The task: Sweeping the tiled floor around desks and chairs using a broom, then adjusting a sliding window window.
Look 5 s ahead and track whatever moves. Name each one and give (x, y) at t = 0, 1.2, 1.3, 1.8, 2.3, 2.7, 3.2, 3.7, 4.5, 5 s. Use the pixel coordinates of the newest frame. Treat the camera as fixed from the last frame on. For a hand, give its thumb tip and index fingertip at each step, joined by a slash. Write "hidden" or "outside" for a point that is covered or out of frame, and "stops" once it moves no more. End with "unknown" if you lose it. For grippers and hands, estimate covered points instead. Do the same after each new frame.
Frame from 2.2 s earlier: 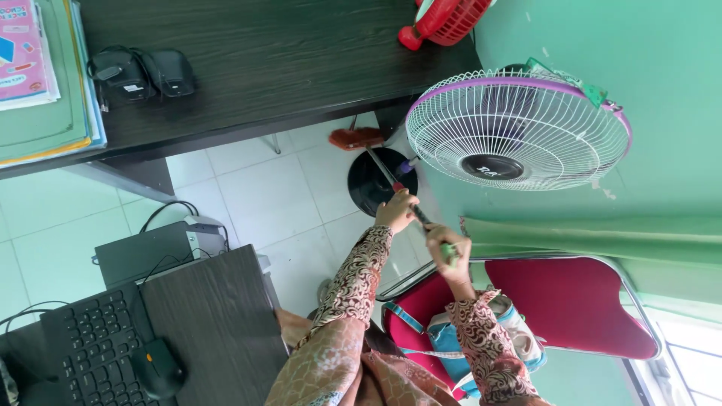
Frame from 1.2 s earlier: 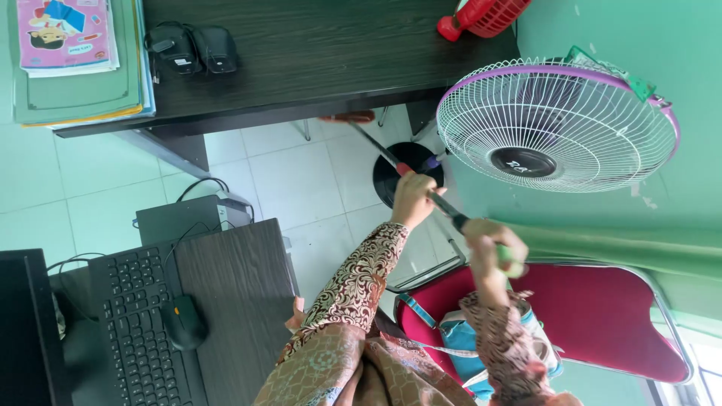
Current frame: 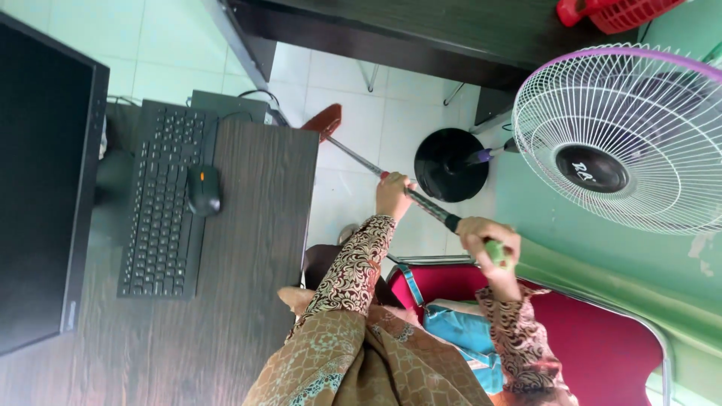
broom with red-brown bristles: (411, 195) (438, 308) (435, 317) (402, 296) (430, 353) (444, 360) (449, 361) (504, 365) (497, 339) (474, 303)
left hand: (414, 183)/(408, 185) (456, 294)/(443, 293) (451, 299)/(435, 301) (421, 270)/(409, 272) (449, 327)/(428, 334) (473, 339)/(450, 335) (457, 342)/(449, 343) (525, 359)/(511, 355) (562, 395)/(538, 389) (515, 336)/(494, 325)
right hand: (469, 235)/(474, 243) (500, 397)/(499, 404) outside (444, 398)/outside outside outside outside outside outside outside/(514, 399)

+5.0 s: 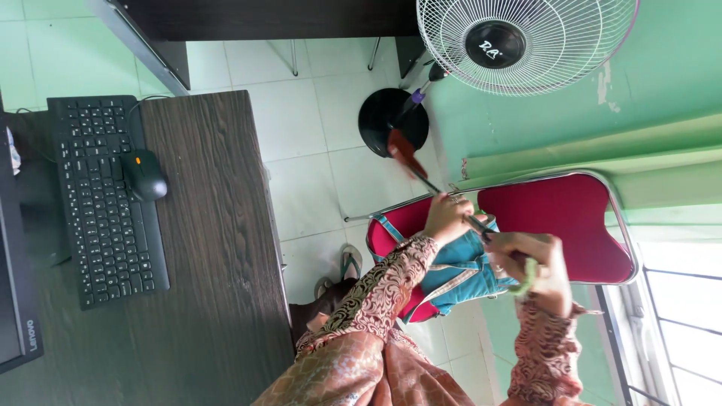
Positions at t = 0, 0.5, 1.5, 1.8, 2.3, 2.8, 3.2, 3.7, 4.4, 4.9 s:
broom with red-brown bristles: (440, 195) (432, 185) (425, 203) (451, 190) (436, 210) (427, 136) (422, 150) (462, 209) (461, 213) (481, 175)
left hand: (487, 219)/(467, 218) (496, 205)/(473, 207) (480, 214)/(459, 221) (514, 211)/(490, 222) (489, 217)/(477, 224) (453, 168)/(442, 163) (435, 174)/(433, 168) (512, 232)/(500, 233) (501, 224)/(489, 232) (494, 205)/(495, 196)
right hand: (501, 253)/(494, 245) (567, 287)/(579, 284) (567, 224)/(552, 242) (604, 269)/(604, 283) (604, 226)/(603, 245) (446, 181)/(452, 190) (466, 198)/(463, 210) (706, 303)/(650, 304) (645, 264)/(622, 284) (536, 235)/(541, 235)

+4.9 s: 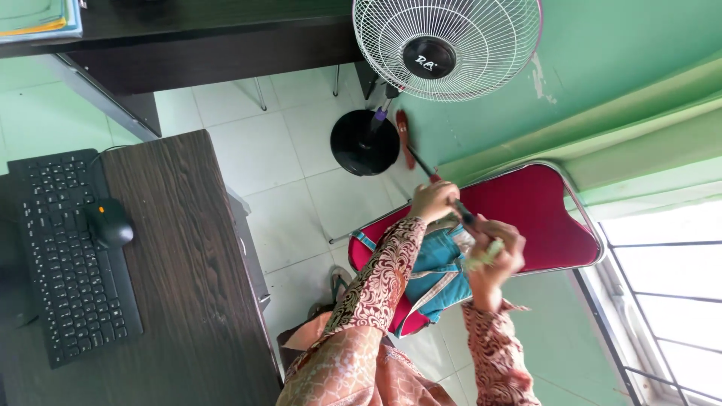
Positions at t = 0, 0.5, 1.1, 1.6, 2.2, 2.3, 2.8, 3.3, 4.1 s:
broom with red-brown bristles: (435, 179) (442, 226) (377, 174) (394, 255) (411, 245) (399, 250) (389, 272) (425, 314) (451, 402)
left hand: (458, 206)/(457, 197) (452, 227)/(441, 222) (419, 196)/(405, 193) (410, 243)/(393, 252) (438, 247)/(427, 242) (425, 250)/(415, 246) (402, 254)/(399, 260) (425, 283)/(421, 290) (437, 347)/(431, 362)
right hand: (485, 227)/(489, 227) (486, 253)/(490, 245) (420, 231)/(427, 234) (507, 251)/(492, 269) (405, 306)/(408, 294) (395, 302)/(399, 289) (460, 311)/(456, 310) (622, 346)/(575, 339) outside

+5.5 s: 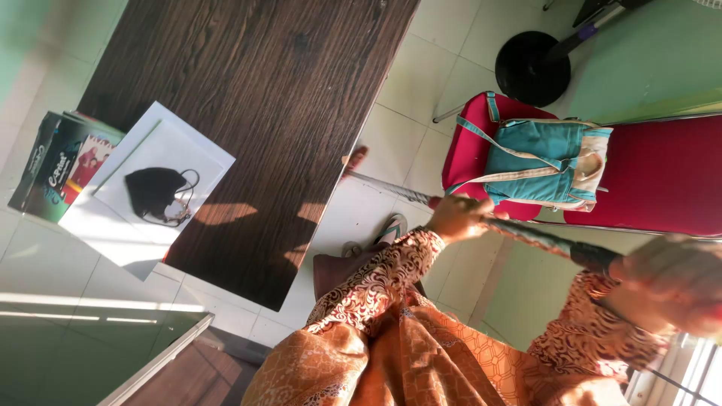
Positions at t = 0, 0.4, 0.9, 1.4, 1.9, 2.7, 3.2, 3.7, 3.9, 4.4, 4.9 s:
broom with red-brown bristles: (485, 220) (385, 213) (460, 245) (488, 171) (515, 224) (494, 132) (540, 169) (426, 232) (426, 281) (453, 286) (490, 305)
left hand: (490, 221)/(505, 218) (392, 196)/(380, 210) (477, 243)/(488, 237) (504, 174)/(493, 171) (525, 225)/(515, 223) (498, 151)/(494, 148) (535, 157)/(517, 169) (428, 205)/(419, 214) (419, 242)/(416, 255) (469, 250)/(457, 263) (487, 281)/(481, 282)
right hand: outside/(679, 296) (445, 246)/(451, 236) (603, 274)/(592, 295) (541, 218)/(537, 221) (665, 239)/(644, 255) (518, 187)/(524, 178) outside (509, 282)/(511, 278) (530, 323)/(520, 315) (525, 375)/(528, 359) (715, 349)/(659, 321)

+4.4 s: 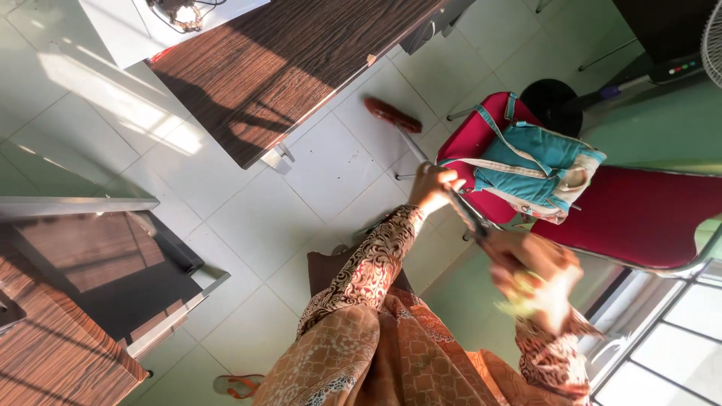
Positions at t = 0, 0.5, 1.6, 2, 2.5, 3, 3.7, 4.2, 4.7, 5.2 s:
broom with red-brown bristles: (444, 188) (469, 226) (428, 202) (463, 175) (477, 174) (475, 169) (454, 164) (454, 156) (451, 146) (405, 130)
red padded folding chair: (587, 204) (587, 204) (587, 204) (579, 202) (573, 202) (565, 209) (523, 243) (512, 245) (497, 204) (438, 161)
left hand: (465, 181)/(449, 189) (466, 222)/(460, 222) (441, 196)/(425, 204) (467, 174)/(455, 180) (479, 174)/(469, 179) (476, 170)/(469, 173) (459, 162)/(451, 166) (459, 157)/(453, 158) (456, 144)/(448, 146) (414, 127)/(406, 131)
right hand: (495, 259)/(502, 248) (690, 261)/(635, 252) (587, 224)/(609, 191) (679, 237)/(707, 234) (677, 241)/outside (674, 247)/outside (595, 304)/(649, 310) (575, 305)/(634, 313) (555, 249)/(618, 247) (501, 189)/(554, 171)

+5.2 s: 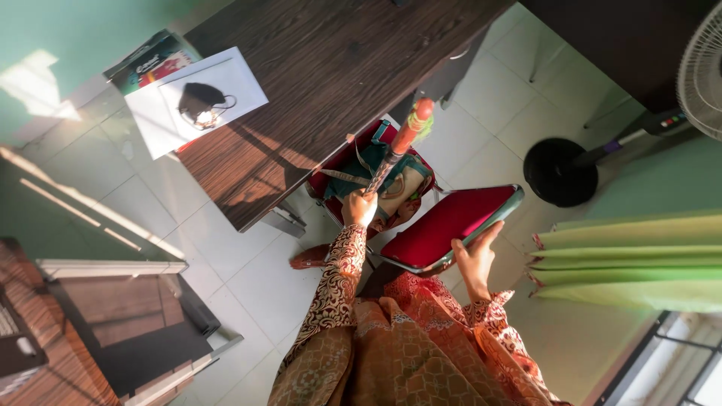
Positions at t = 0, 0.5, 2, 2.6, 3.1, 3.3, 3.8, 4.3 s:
broom with red-brown bristles: (369, 192) (358, 170) (369, 98) (372, 103) (375, 126) (380, 139) (439, 201) (556, 268)
red padded folding chair: (415, 219) (403, 189) (400, 129) (388, 147) stops
left hand: (375, 189)/(371, 193) (363, 166)/(359, 173) (374, 95)/(369, 109) (373, 104)/(368, 115) (379, 128)/(373, 133) (384, 149)/(379, 155) (448, 205)/(435, 214) (554, 278)/(544, 273)
right hand: (457, 241)/(505, 222) (444, 193)/(477, 177) (435, 97)/(436, 74) (411, 111)/(409, 112) (394, 112)/(401, 82) (387, 110)/(391, 92) (467, 168)/(474, 155) (607, 269)/(626, 248)

